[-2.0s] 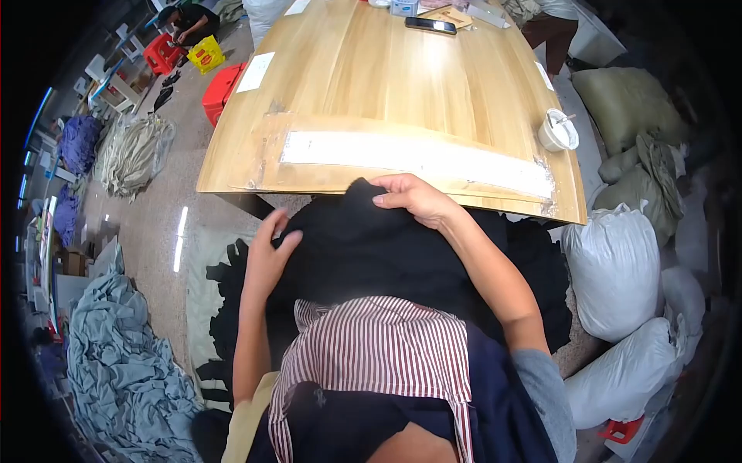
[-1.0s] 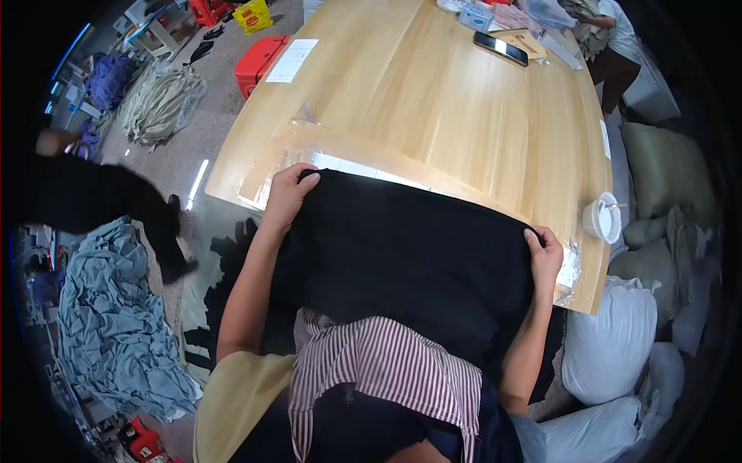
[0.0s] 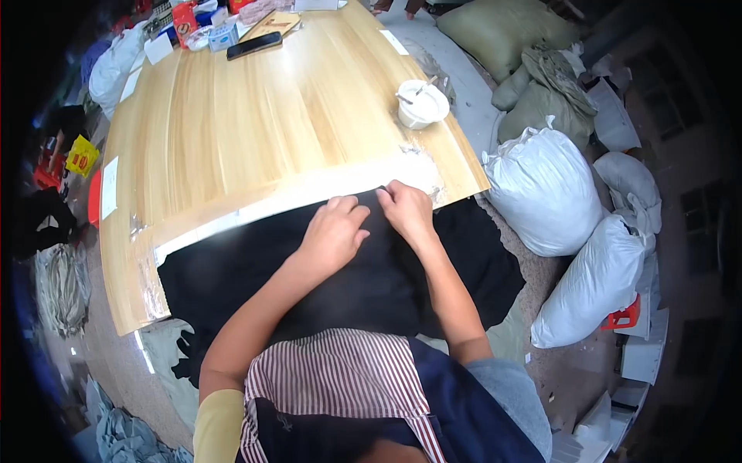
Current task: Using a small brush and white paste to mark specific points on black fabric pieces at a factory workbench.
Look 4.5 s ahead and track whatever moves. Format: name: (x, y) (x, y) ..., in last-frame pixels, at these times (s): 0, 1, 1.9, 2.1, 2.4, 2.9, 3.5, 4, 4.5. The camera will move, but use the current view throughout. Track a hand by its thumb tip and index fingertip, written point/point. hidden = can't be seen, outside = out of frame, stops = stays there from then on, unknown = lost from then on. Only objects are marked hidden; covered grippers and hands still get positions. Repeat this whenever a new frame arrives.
black fabric garment: (304, 275) (304, 255) (298, 252) (292, 260) (292, 257) (295, 258) (291, 258) (291, 262) (286, 265)
small thin brush: (405, 98) (405, 98) (430, 105) (439, 101) (444, 97) (401, 175) (389, 182) (353, 181) (297, 194)
left hand: (363, 236)/(365, 214) (368, 237)/(382, 189) (376, 236)/(389, 191) (376, 235)/(388, 191) (377, 234)/(388, 191) (378, 233)/(390, 190) (382, 222)/(393, 187) (391, 214)/(393, 195) (394, 210)/(396, 186)
right hand: (377, 190)/(387, 196) (520, 359)/(506, 341) (432, 98)/(433, 104) (442, 90)/(441, 93) (450, 90)/(450, 94) (411, 168)/(403, 173) (404, 172)/(395, 177) (357, 166)/(353, 177) (297, 178)/(299, 188)

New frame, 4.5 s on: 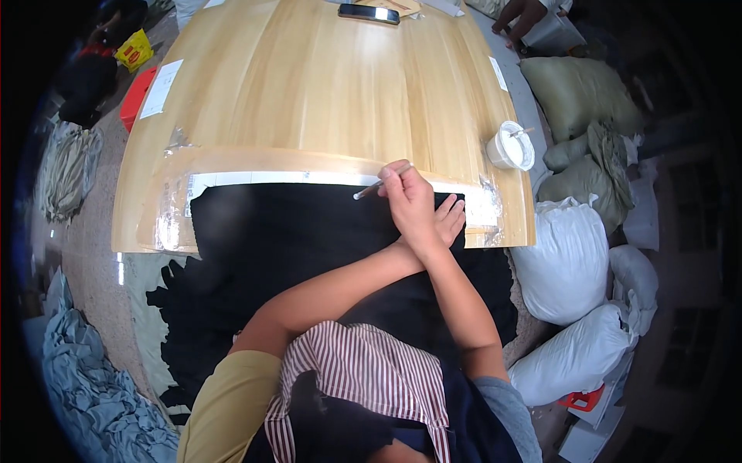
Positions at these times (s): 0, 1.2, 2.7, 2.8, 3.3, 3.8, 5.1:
black fabric garment: (325, 243) (315, 241) (334, 247) (330, 249) (339, 258) (340, 254) (328, 247)
small thin brush: (380, 183) (301, 150) (533, 161) stops
left hand: (452, 232)/(462, 212) (447, 236)/(461, 213) (436, 252)/(458, 212) (439, 249)/(457, 214) (325, 210)/(338, 198) (323, 205)/(326, 189) (223, 242)/(217, 235)
right hand: (389, 168)/(384, 178) (312, 129)/(303, 140) (539, 172)/(546, 167) (477, 199)/(480, 188) (445, 215)/(455, 199) stops

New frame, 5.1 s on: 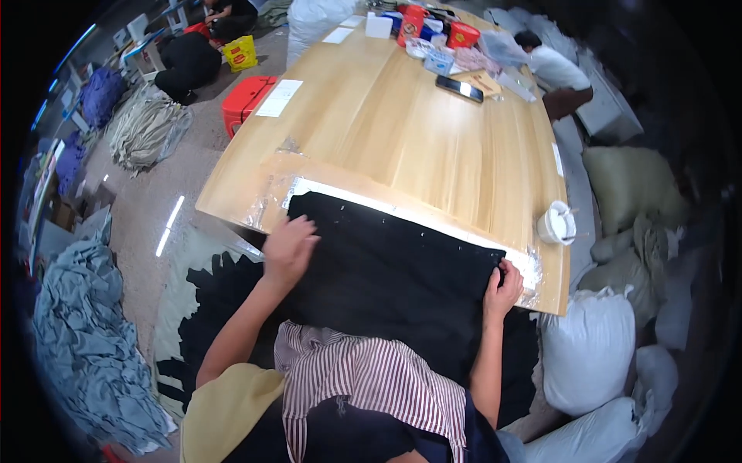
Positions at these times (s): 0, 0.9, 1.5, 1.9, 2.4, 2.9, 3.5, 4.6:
black fabric garment: (388, 278) (417, 286) (444, 191) (441, 165) (447, 159) (431, 141) (449, 126) (417, 172)
left hand: (310, 238)/(307, 231) (363, 176)/(391, 131) (372, 124)/(368, 123) (374, 109)/(368, 112) (351, 98)/(343, 107) (358, 140)/(350, 148) (333, 109)/(328, 116) (299, 192)/(287, 190)
right hand: (496, 271)/(504, 261) (502, 266)/(505, 259) (455, 244)/(461, 224) (448, 206)/(445, 192) (482, 222)/(482, 220) (467, 190)/(469, 176) (544, 164)/(548, 158) (491, 262)/(484, 254)

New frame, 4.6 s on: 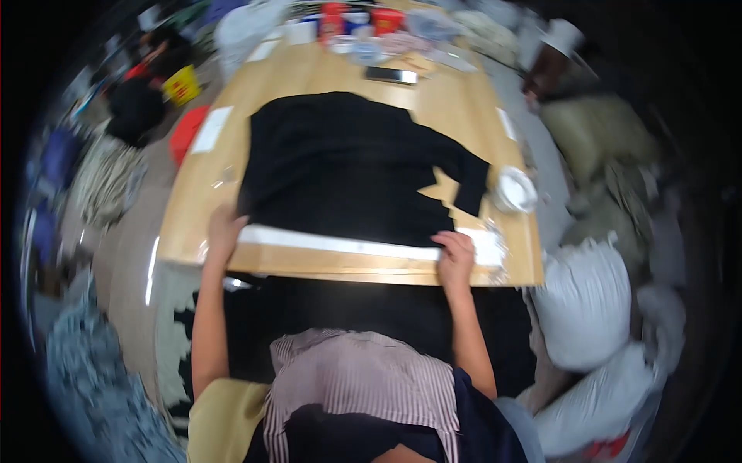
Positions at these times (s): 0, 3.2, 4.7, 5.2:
black fabric garment: (348, 174) (442, 185) (404, 180) (391, 171)
left hand: (244, 219)/(233, 219) (237, 442)/(241, 397) (433, 285)/(458, 251) (435, 283)/(459, 251)
right hand: (447, 246)/(437, 239) (470, 257)/(468, 250) (539, 194)/(549, 190) (540, 191)/(537, 194)

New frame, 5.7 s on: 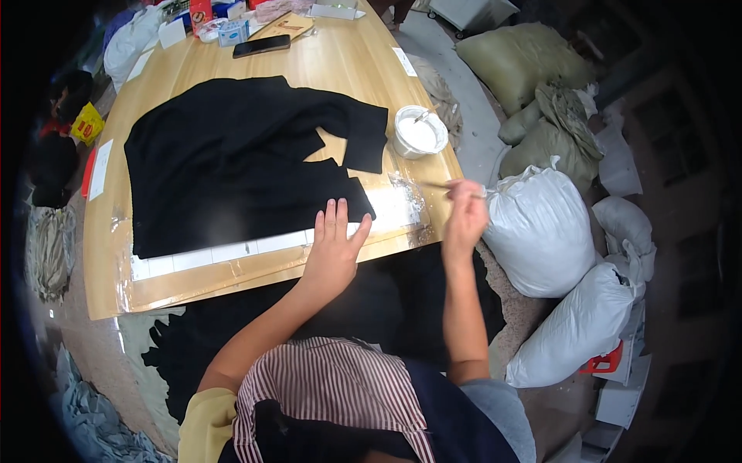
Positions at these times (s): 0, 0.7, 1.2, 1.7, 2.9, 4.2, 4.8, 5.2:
black fabric garment: (232, 164) (230, 169) (218, 167) (213, 167) (227, 159) hidden hidden hidden
black fabric garment: hidden hidden hidden hidden hidden (226, 330) (263, 355) (395, 329)
small thin brush: (454, 188) (349, 206) (277, 211) (211, 226) hidden hidden hidden hidden
left hand: (347, 250)/(366, 219) (357, 247)/(362, 215) (367, 243)/(367, 213) (371, 240)/(372, 215) (144, 150)/(137, 153) (191, 352)/(194, 339) (230, 344)/(235, 322) (290, 321)/(292, 300)
right hand: (462, 186)/(449, 186) (356, 196)/(348, 207) (279, 201)/(277, 205) (205, 212)/(211, 217) (371, 134)/(392, 111) (273, 330)/(269, 319) (249, 346)/(233, 320) (549, 357)/(562, 331)

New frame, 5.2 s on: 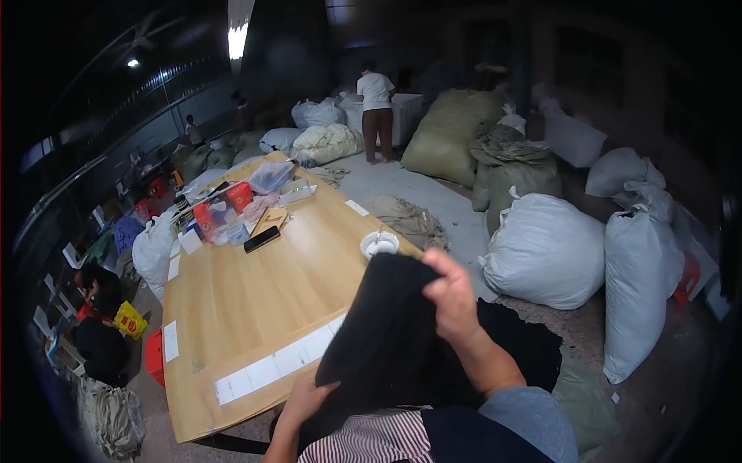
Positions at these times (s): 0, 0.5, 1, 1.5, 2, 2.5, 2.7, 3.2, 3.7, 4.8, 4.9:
black fabric garment: (383, 341) (288, 443) (305, 418) (317, 396) (315, 395) (321, 382) (307, 389) (315, 381) (319, 373) (311, 382) (310, 383)
small thin brush: hidden hidden hidden hidden hidden hidden hidden (372, 257) (372, 257) (387, 248) (390, 238)
left hand: (340, 387)/(338, 375) (249, 433)/(272, 442) (277, 414)/(274, 409) (210, 402)/(210, 394) (224, 390)/(226, 386) (272, 377)/(267, 372) (357, 349)/(348, 331) (381, 350)/(368, 323) (385, 350)/(374, 316) stops
right hand: (418, 281)/(407, 265) (294, 430)/(289, 427) (292, 409)/(282, 397) (389, 328)/(374, 325) (354, 313)/(361, 317) (354, 324)/(358, 313) (356, 319)/(360, 318) (374, 313)/(379, 310) (373, 315)/(379, 314) (384, 242)/(387, 245) (388, 238)/(390, 240)

